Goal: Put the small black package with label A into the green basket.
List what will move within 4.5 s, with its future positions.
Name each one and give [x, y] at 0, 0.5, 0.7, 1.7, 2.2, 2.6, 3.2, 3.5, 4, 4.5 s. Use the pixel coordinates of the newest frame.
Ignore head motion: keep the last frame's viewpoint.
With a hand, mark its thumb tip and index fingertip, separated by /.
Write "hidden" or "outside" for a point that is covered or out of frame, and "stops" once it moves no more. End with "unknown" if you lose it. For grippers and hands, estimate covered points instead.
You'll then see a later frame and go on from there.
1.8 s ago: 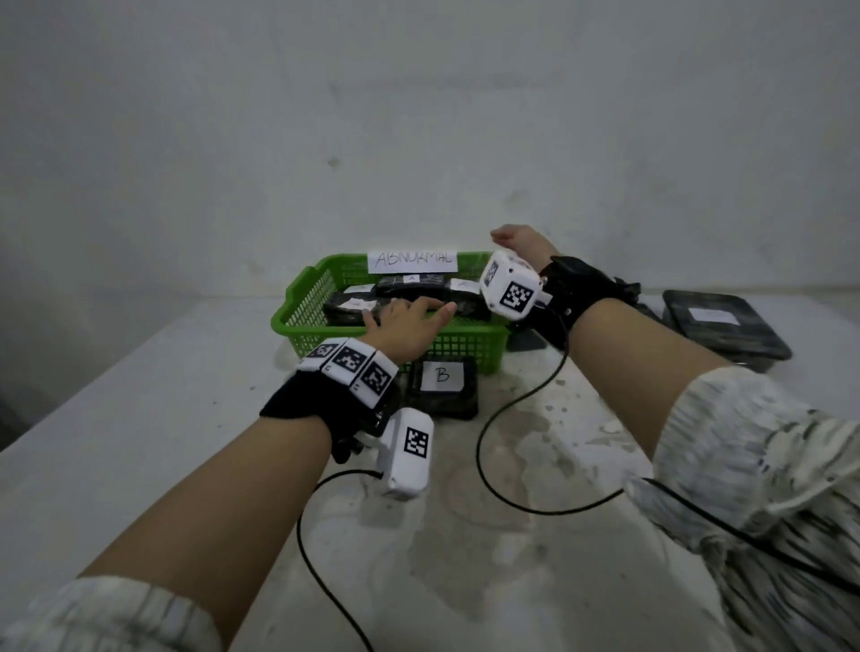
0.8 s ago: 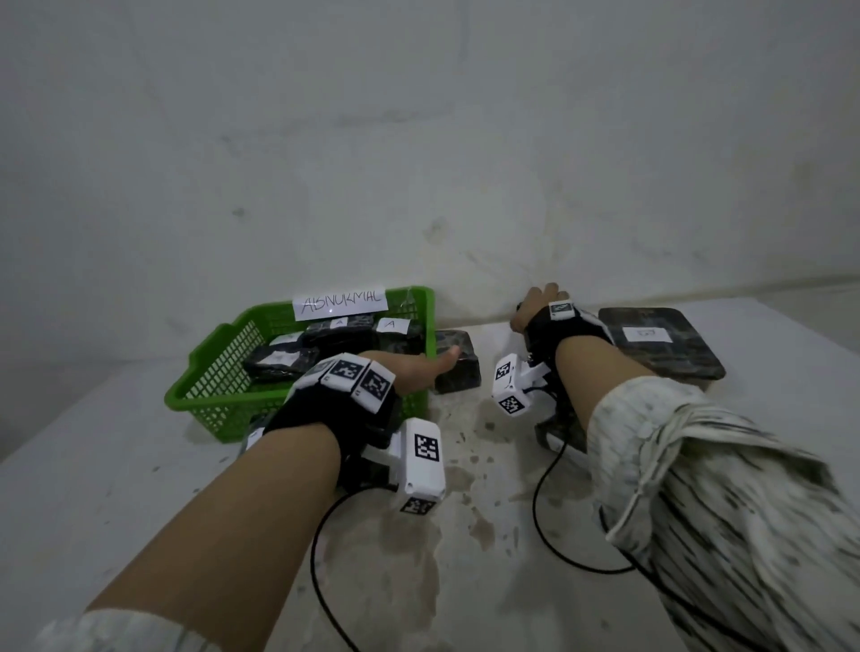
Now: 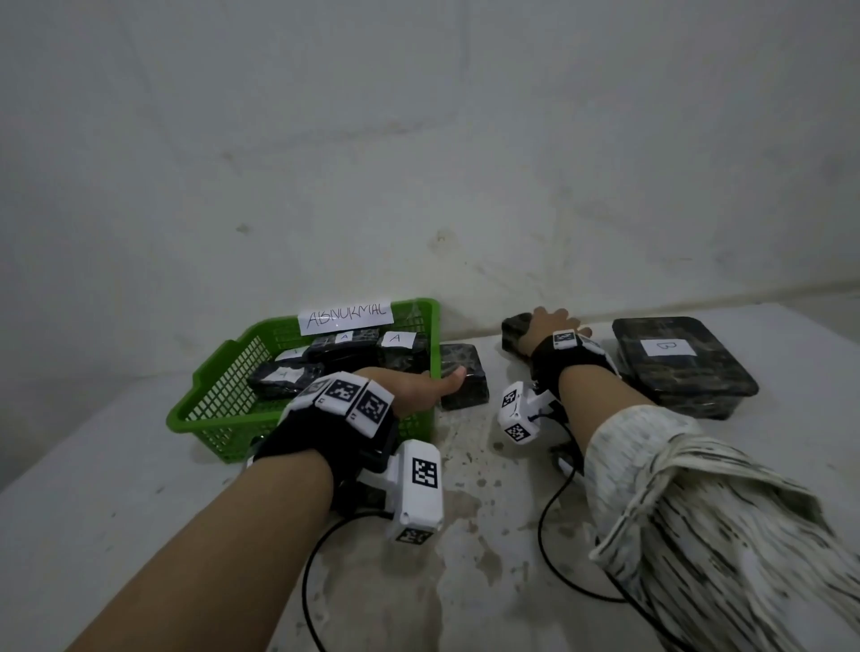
small black package with red A label: [521, 332] [488, 330] [469, 361] [406, 402] [413, 398] [417, 392] [404, 378] [402, 383] stops
left hand: [467, 372]/[433, 376] [466, 348]/[421, 339] [458, 351]/[437, 312] [390, 394]/[390, 368] [385, 383]/[395, 358] [399, 377]/[402, 341] [380, 366]/[381, 329] [378, 375]/[379, 335] [373, 376]/[373, 341] [361, 374]/[356, 352]
right hand: [517, 336]/[539, 322] [488, 299]/[484, 312] [484, 314]/[463, 351] [407, 419]/[413, 375] [412, 402]/[416, 368] [413, 390]/[421, 360] [391, 387]/[403, 345] [405, 363]/[404, 349] [396, 376]/[405, 353] [405, 375]/[405, 349]

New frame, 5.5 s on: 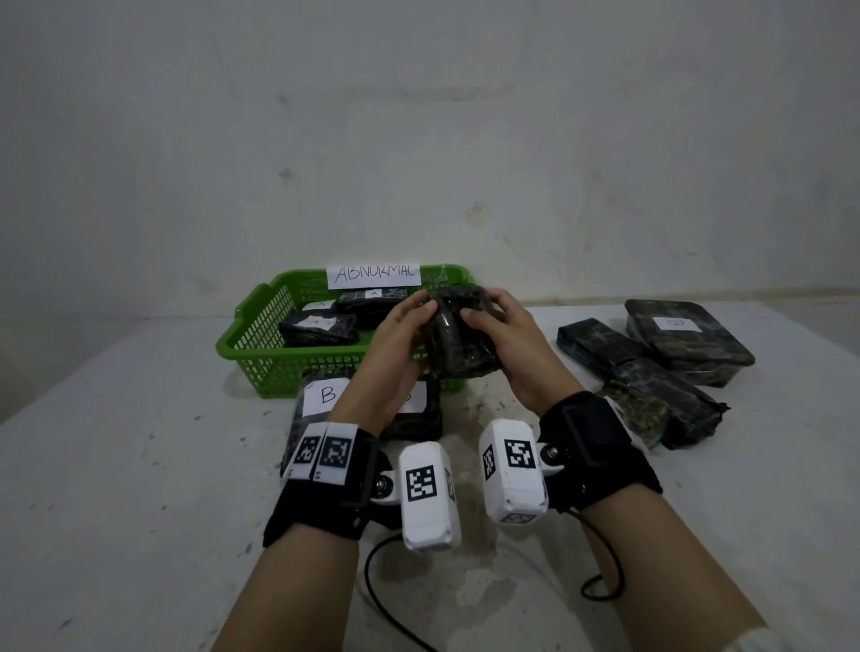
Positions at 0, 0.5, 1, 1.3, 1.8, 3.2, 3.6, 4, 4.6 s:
small black package with red A label: [461, 331] [460, 318] [454, 317] [459, 325] [444, 316] [445, 315] [451, 320] [448, 309] [465, 318]
left hand: [432, 306]/[434, 296] [435, 306]/[424, 286] [444, 320]/[426, 288] [449, 318]/[431, 288] [429, 315]/[414, 284] [438, 322]/[425, 290] [425, 313]/[422, 296] [419, 311]/[431, 299] [451, 308]/[444, 291]
right hand: [463, 309]/[462, 294] [464, 320]/[468, 285] [457, 323]/[466, 279] [469, 311]/[469, 292] [469, 298]/[462, 285] [446, 342]/[459, 273] [490, 308]/[500, 273] [480, 293]/[454, 293] [467, 301]/[473, 282]

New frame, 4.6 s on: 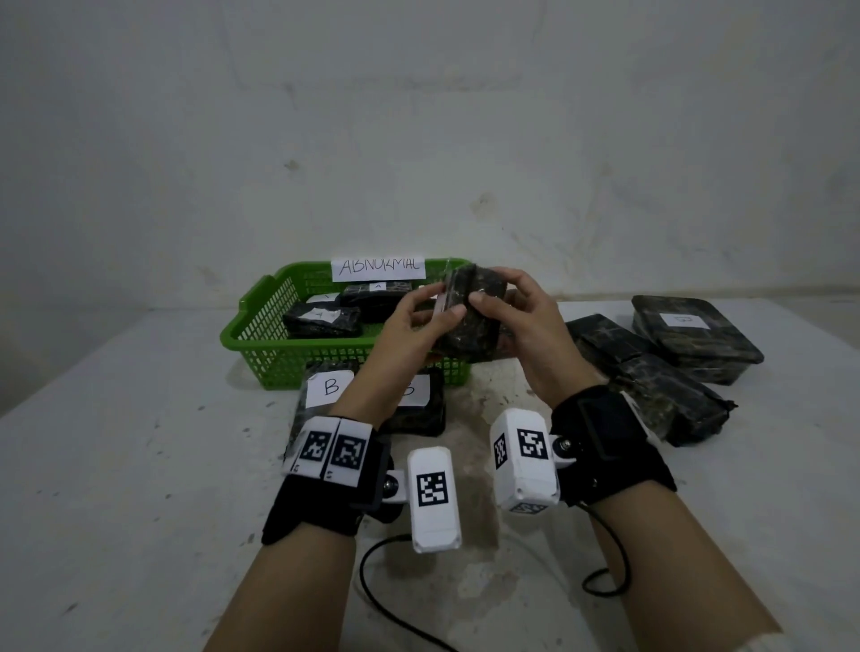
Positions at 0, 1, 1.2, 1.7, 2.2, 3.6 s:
left hand: [456, 300]/[449, 283] [447, 308]/[442, 288] [430, 298]/[421, 265] [459, 300]/[458, 273] [446, 300]/[437, 265] [467, 326]/[462, 279]
right hand: [473, 294]/[478, 275] [458, 337]/[463, 272] [465, 299]/[473, 260] [465, 303]/[453, 297] [463, 320]/[450, 312] [493, 295]/[472, 301]

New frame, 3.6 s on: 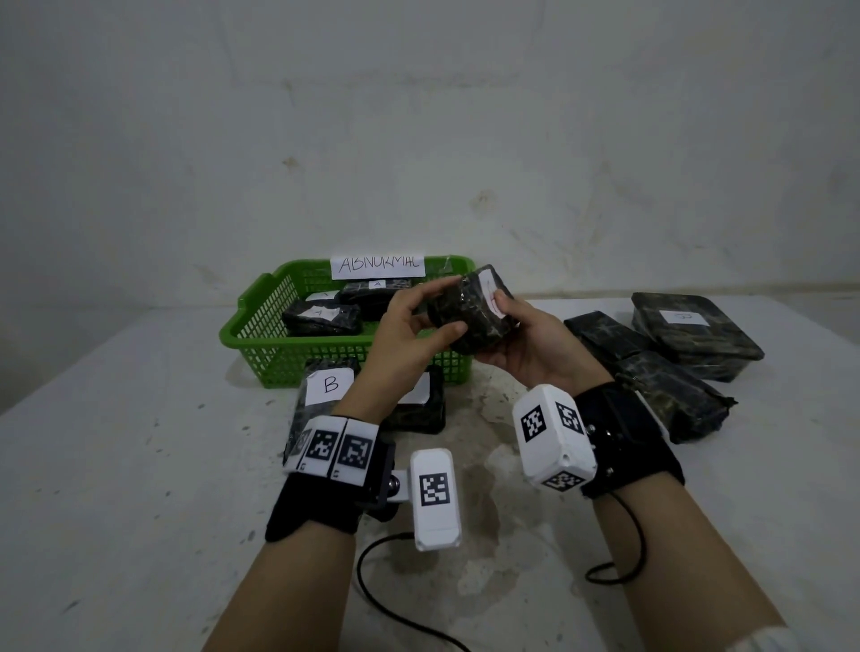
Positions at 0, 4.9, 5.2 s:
small black package with black A label: hidden [512, 314] [525, 296]
left hand: [466, 324]/[461, 276] [478, 293]/[477, 296] [491, 268]/[494, 277]
right hand: [492, 292]/[471, 298] [528, 316]/[532, 320] [549, 299]/[551, 304]

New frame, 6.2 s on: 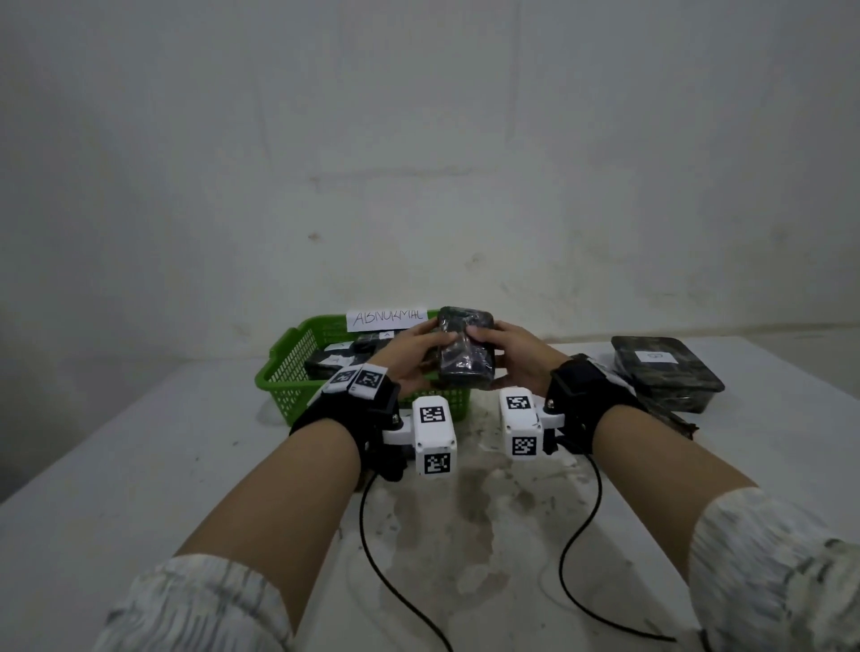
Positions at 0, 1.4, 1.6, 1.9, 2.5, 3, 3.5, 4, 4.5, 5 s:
small black package with black A label: [465, 347] [455, 335] [459, 347] [461, 339] [456, 333] [458, 332] [472, 343] [463, 329] [456, 335] [461, 329]
left hand: [457, 338]/[458, 322] [434, 341]/[451, 333] [435, 308]/[455, 320] [451, 321]/[455, 307] [448, 339]/[444, 304] [445, 354]/[431, 303] [449, 317]/[461, 312] [463, 329]/[453, 301] [446, 338]/[435, 301] [432, 333]/[439, 319]
right hand: [464, 331]/[463, 332] [460, 322]/[454, 329] [454, 329]/[457, 328] [470, 303]/[464, 319] [457, 350]/[459, 311] [458, 340]/[466, 323] [471, 324]/[478, 330] [464, 332]/[472, 319] [485, 308]/[468, 326] [475, 297]/[444, 325]

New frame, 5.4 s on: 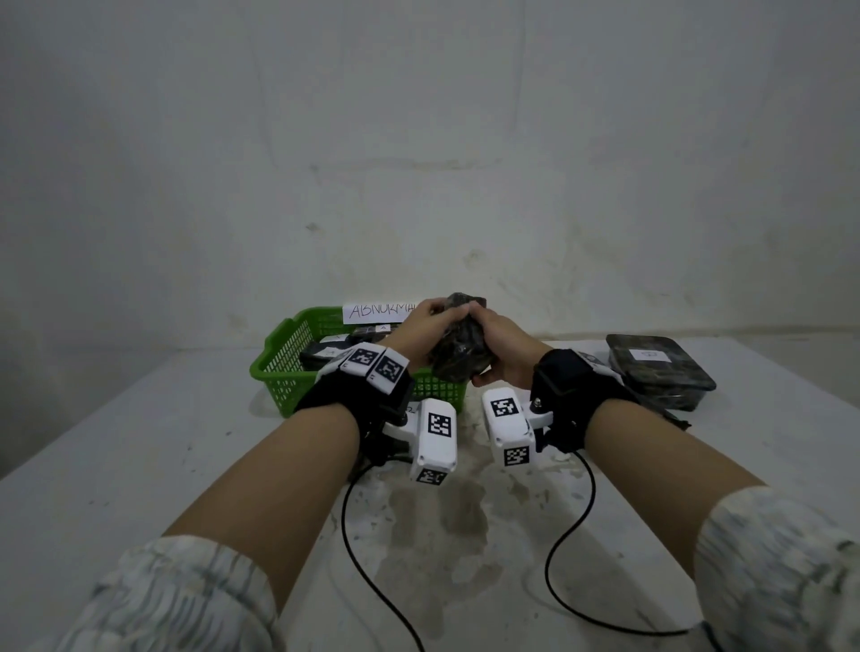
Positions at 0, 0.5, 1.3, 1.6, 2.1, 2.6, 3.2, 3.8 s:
small black package with black A label: [461, 339] [454, 330] [462, 326] [463, 321] [446, 336] [457, 334] [448, 330] [438, 333]
left hand: [466, 305]/[465, 309] [455, 308]/[456, 296] [458, 310]/[465, 315] [462, 320]/[469, 315] [405, 293]/[455, 341] [430, 300]/[420, 296] [449, 311]/[444, 318] [406, 295]/[416, 315]
right hand: [470, 299]/[449, 322] [461, 319]/[447, 325] [462, 323]/[450, 322] [464, 327]/[449, 321] [458, 334]/[465, 330] [481, 298]/[474, 292] [461, 327]/[447, 314] [458, 349]/[445, 310]

